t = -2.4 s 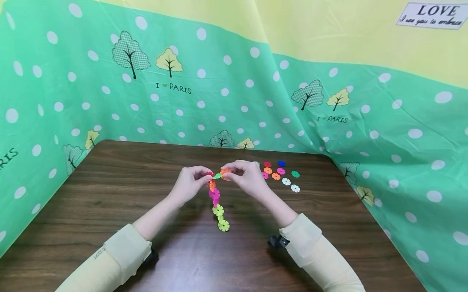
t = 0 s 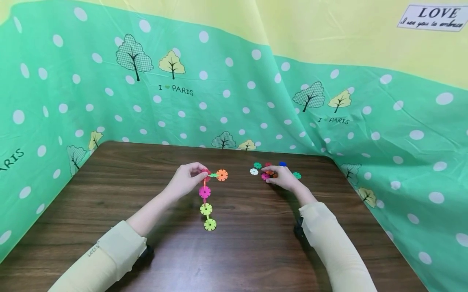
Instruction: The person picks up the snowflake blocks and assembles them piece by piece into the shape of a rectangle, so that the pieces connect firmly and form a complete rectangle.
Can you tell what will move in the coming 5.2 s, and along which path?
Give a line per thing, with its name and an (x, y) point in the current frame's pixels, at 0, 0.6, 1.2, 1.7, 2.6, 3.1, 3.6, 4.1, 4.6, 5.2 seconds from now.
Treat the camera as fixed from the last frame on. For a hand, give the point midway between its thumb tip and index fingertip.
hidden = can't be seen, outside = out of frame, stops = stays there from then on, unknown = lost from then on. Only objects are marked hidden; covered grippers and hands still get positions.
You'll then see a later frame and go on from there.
pink snowflake block: (265, 177) (266, 177) (264, 176) (261, 172) (253, 168) (246, 168) (239, 174) (233, 176) stops
left hand: (214, 174) (215, 175) (214, 175) (214, 174) (222, 176) stops
right hand: (271, 176) (271, 177) (268, 177) (266, 173) (258, 167) (252, 167) (244, 170) (238, 173) stops

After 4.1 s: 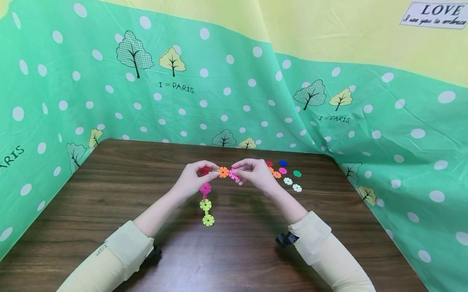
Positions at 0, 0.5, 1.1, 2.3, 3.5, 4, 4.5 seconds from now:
pink snowflake block: (233, 174) (232, 174) (231, 171) (232, 172) (225, 173) (221, 172) (222, 171)
left hand: (225, 172) (225, 173) (223, 173) (225, 174) (218, 173) stops
right hand: (238, 171) (238, 170) (236, 172) (236, 173) (260, 167) stops

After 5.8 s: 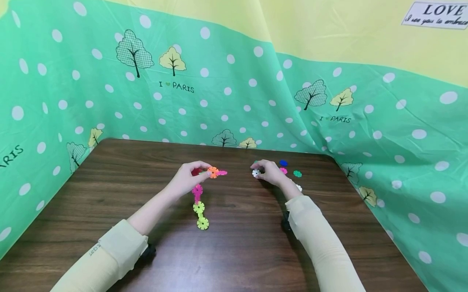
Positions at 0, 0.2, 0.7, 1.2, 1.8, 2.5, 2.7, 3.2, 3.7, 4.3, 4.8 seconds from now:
multicolored snowflake block chain: (197, 191) (197, 192) (197, 193) (198, 192) (198, 193) (200, 193) (201, 195) (201, 196) (201, 198) (202, 198) (230, 207)
pink snowflake block: (222, 173) (222, 173) (222, 174) (223, 173) (224, 174) (226, 174) (226, 175) (226, 177) (227, 180) (227, 178) (227, 182)
white snowflake block: (256, 174) (256, 174) (251, 170) (248, 167) (240, 171) (235, 173) (235, 174) (235, 177) (235, 179) (234, 176) (230, 175)
left hand: (218, 172) (218, 173) (217, 174) (218, 174) (219, 174) (221, 174) (224, 176) (227, 178) (228, 180) (228, 181) (229, 184)
right hand: (260, 173) (259, 174) (256, 169) (253, 167) (246, 170) (240, 174) (239, 174) (239, 176) (239, 178) (238, 176) (238, 174)

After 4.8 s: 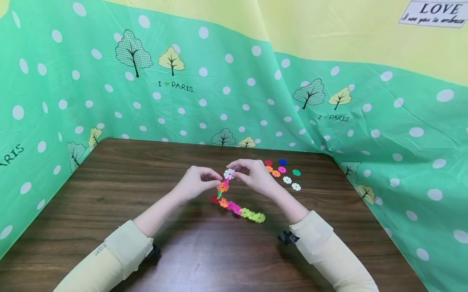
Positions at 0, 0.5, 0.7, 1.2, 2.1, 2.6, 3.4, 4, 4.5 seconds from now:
pink snowflake block: (226, 181) (223, 184) (220, 186) (215, 186) (205, 187) stops
white snowflake block: (229, 174) (224, 178) (222, 180) (217, 181) (206, 182) stops
white snowflake block: (287, 180) (287, 180) (287, 180) (287, 180) (287, 180) (287, 180) (288, 178) (283, 177) (275, 167)
left hand: (228, 183) (227, 181) (226, 182) (221, 184) (211, 186) stops
right hand: (237, 172) (231, 176) (230, 178) (240, 176) (286, 174) (293, 176) (293, 179) (290, 177) (280, 169)

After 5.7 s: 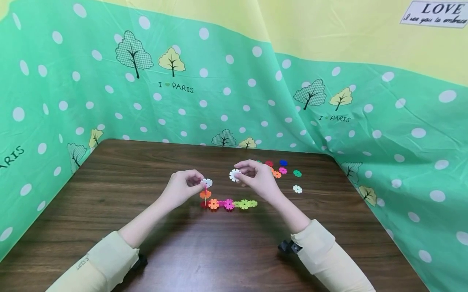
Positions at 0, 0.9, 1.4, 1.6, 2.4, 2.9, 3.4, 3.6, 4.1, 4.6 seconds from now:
white snowflake block: (235, 174) (218, 186) (218, 187) (218, 188) (217, 185) (215, 185) stops
right hand: (241, 172) (225, 183) (224, 185) (224, 185) (240, 179) (270, 176) (291, 180) (298, 182) (306, 188) (305, 190)

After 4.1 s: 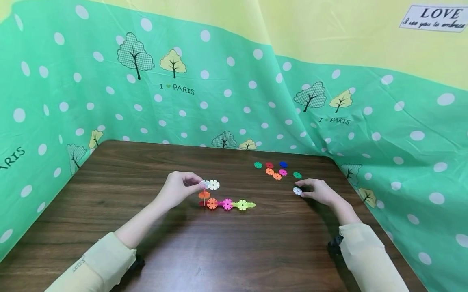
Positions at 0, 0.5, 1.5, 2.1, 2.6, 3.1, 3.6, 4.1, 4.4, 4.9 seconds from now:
white snowflake block: (298, 191) (298, 191) (291, 181) (278, 170) (262, 168) (244, 176) (230, 182) stops
right hand: (306, 190) (306, 191) (299, 180) (285, 170) (269, 167) (252, 176) (237, 183) stops

